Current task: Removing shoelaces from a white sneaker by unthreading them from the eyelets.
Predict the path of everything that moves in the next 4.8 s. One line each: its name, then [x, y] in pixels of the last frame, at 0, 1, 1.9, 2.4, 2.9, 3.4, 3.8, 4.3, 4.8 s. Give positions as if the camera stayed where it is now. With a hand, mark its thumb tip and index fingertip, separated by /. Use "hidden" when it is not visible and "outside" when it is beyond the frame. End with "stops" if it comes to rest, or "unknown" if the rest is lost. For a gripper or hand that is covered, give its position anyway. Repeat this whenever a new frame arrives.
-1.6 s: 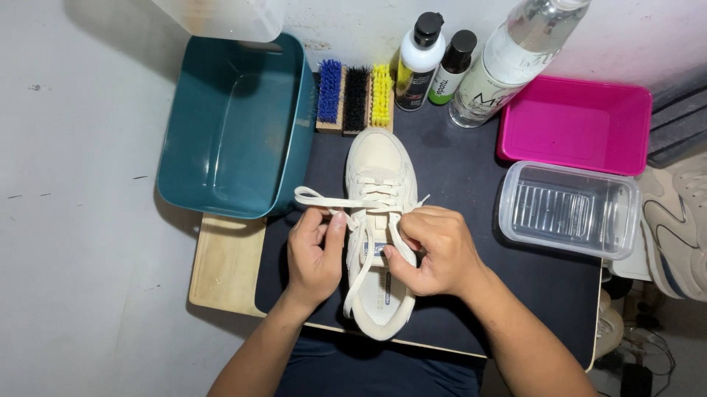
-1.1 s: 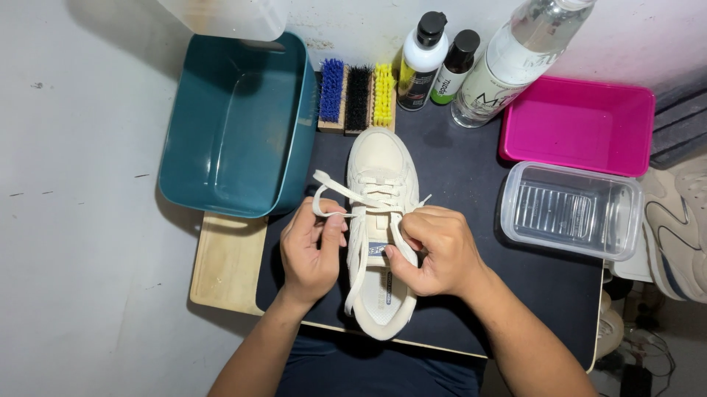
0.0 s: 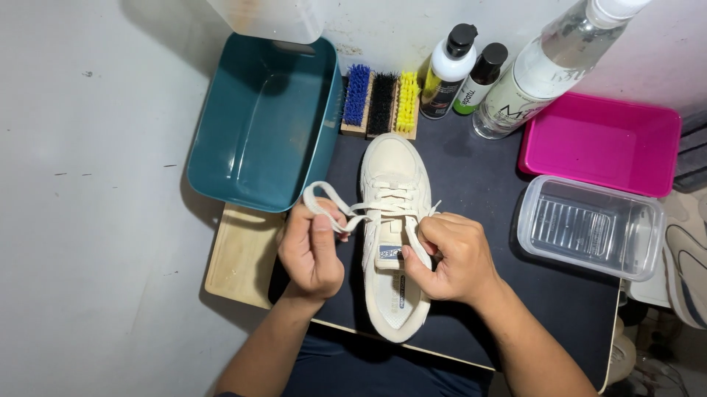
white sneaker: [394, 234] [395, 237] [396, 244] [386, 254] [372, 285] [379, 287] [396, 256] stops
white shoelace: [362, 208] [377, 206] [385, 223] [381, 236] [371, 262] [433, 283] [456, 268] [416, 244] [414, 289]
left hand: [319, 215]/[338, 215] [363, 239]/[338, 201] [386, 250]/[371, 231] [381, 261]/[369, 237] [350, 281]/[354, 269] [379, 351]/[405, 357] [384, 219]/[378, 220] [383, 203]/[377, 207] [388, 257]/[372, 212]
right hand: [402, 245]/[435, 260] [418, 224]/[434, 228] [415, 237]/[427, 244] [402, 258]/[431, 265] [360, 335]/[377, 341] [472, 311]/[466, 315] outside [452, 261]/[430, 239] [401, 218]/[398, 214]

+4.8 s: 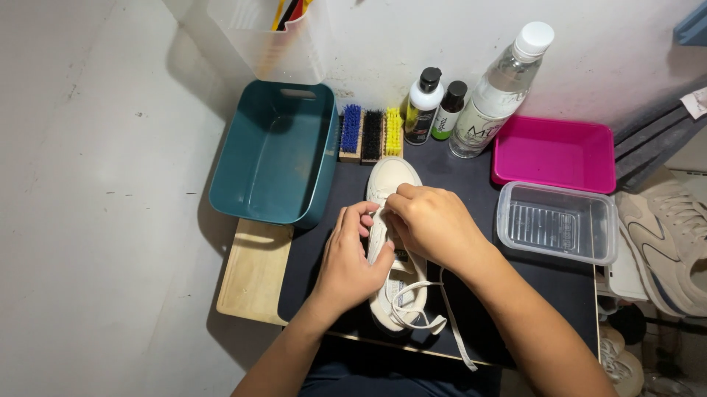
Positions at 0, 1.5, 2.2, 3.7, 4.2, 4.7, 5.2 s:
white sneaker: [395, 241] [404, 237] [404, 237] [400, 238] [403, 239] [407, 241] [410, 241]
white shoelace: [414, 276] [419, 233] [423, 219] [438, 246] [441, 207] [427, 218] [430, 226]
left hand: [390, 246]/[373, 210] [386, 235]/[386, 234] [385, 236]/[385, 234] [384, 236]/[380, 232] [382, 239]/[381, 234] [394, 224]/[393, 219] [400, 208]/[401, 209]
right hand: [397, 215]/[395, 212] [424, 177]/[422, 176] [445, 166]/[440, 145] [391, 210]/[389, 202] [499, 148]/[490, 155] [440, 221]/[436, 220] [428, 258]/[448, 278]

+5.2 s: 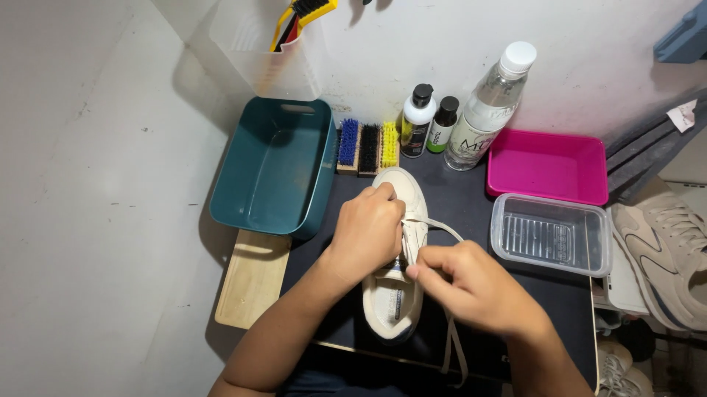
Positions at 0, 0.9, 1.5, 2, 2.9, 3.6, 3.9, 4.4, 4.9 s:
white shoelace: [420, 237] [395, 232] [405, 230] [402, 219] [408, 226] [374, 210] [397, 217] [409, 233] [412, 203]
left hand: [393, 219]/[394, 221] [382, 211]/[382, 210] [395, 213]/[400, 201] [378, 174]/[383, 180] [408, 230]/[407, 226] [347, 172]/[327, 162] [399, 207]/[394, 189] [412, 209]/[408, 216] [393, 188]/[383, 178]
right hand: [418, 268]/[437, 288] [408, 267]/[419, 255] [413, 266]/[425, 258] [415, 264]/[430, 263] [407, 264]/[426, 266] [408, 261]/[427, 266] [406, 261]/[425, 265] [407, 262]/[427, 266] [405, 256]/[425, 258]

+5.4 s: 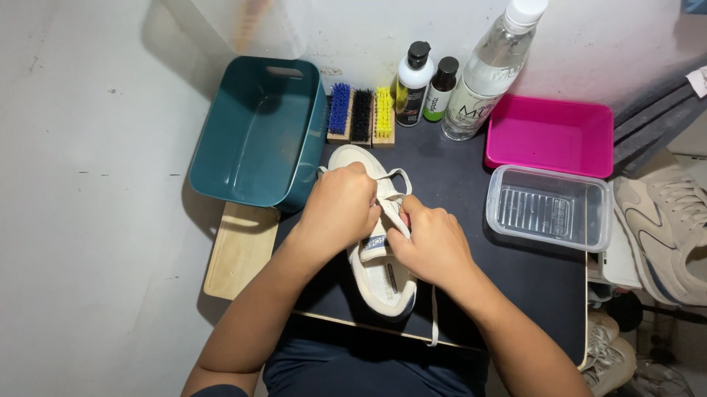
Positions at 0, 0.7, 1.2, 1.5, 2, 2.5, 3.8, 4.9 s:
white shoelace: [393, 193] [394, 175] [391, 192] [366, 229] [315, 237] [344, 203] [366, 228] [378, 223]
left hand: [371, 205]/[367, 206] [380, 201]/[376, 202] [382, 218]/[380, 162] [355, 232]/[371, 213] [286, 279]/[297, 274] [333, 208]/[332, 201] [351, 240]/[337, 196] [353, 244]/[342, 198]
right hand: [394, 228]/[412, 229] [387, 220]/[383, 187] [375, 259]/[375, 216] [413, 340]/[408, 342] [402, 189]/[387, 177] [384, 233]/[382, 234] [354, 189]/[352, 185] [367, 183]/[369, 181]

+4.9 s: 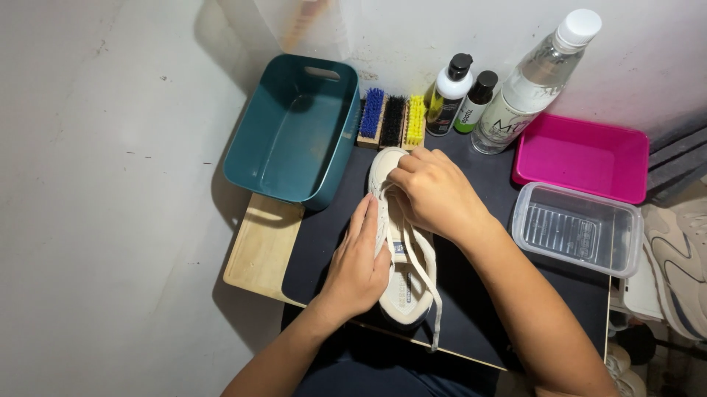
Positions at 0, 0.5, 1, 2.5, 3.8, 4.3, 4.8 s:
white sneaker: [400, 236] [402, 237] [403, 236] [414, 241] [425, 234] [428, 236] [396, 259]
white shoelace: [407, 229] [411, 222] [411, 221] [426, 210] [443, 186] [453, 194] [457, 207]
left hand: [383, 249]/[375, 202] [384, 251]/[378, 206] [382, 251]/[376, 211] [396, 237]/[384, 199] [410, 201]/[407, 185] [415, 251]/[417, 193] [385, 269]/[383, 221]
right hand: [399, 189]/[401, 188] [409, 192]/[393, 171] [413, 162]/[415, 160] [450, 162]/[445, 160] [456, 134]/[449, 133] [461, 128]/[440, 142] [535, 95]/[512, 108]

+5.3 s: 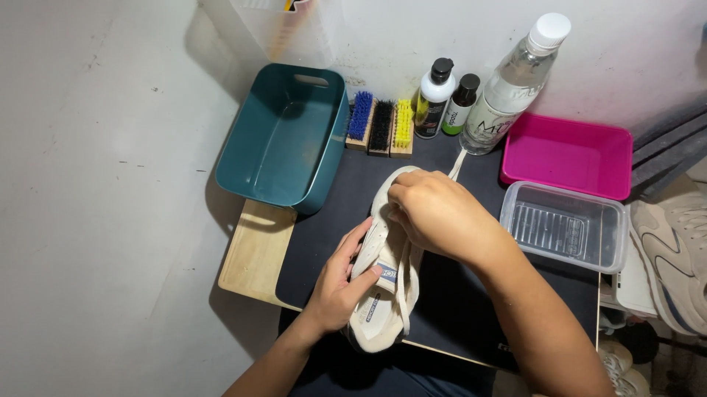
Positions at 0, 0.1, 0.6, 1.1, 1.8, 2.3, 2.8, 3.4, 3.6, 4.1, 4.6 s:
white sneaker: [388, 258] [388, 258] [394, 252] [400, 256] [387, 242] [382, 244] stops
white shoelace: [408, 237] [408, 237] [434, 203] [421, 234] [406, 213] [395, 225] [398, 229] [400, 225] [396, 226] [396, 215] [394, 210]
left hand: [376, 267]/[371, 221] [376, 268]/[371, 221] [374, 271]/[374, 217] [388, 272]/[382, 215] [376, 256]/[357, 215] [377, 217]/[383, 209] [380, 204]/[377, 207] [381, 197]/[375, 196] [380, 198]/[374, 196] [393, 223]/[384, 193] [389, 227]/[386, 189]
right hand: [393, 209]/[408, 212] [392, 208]/[406, 211] [471, 109]/[470, 121] [405, 206]/[412, 211] [434, 207]/[419, 202] [405, 200]/[412, 194] [405, 213]/[411, 214] [397, 207]/[402, 206] [393, 202]/[397, 203] [402, 194]/[401, 198] [405, 188]/[405, 194]

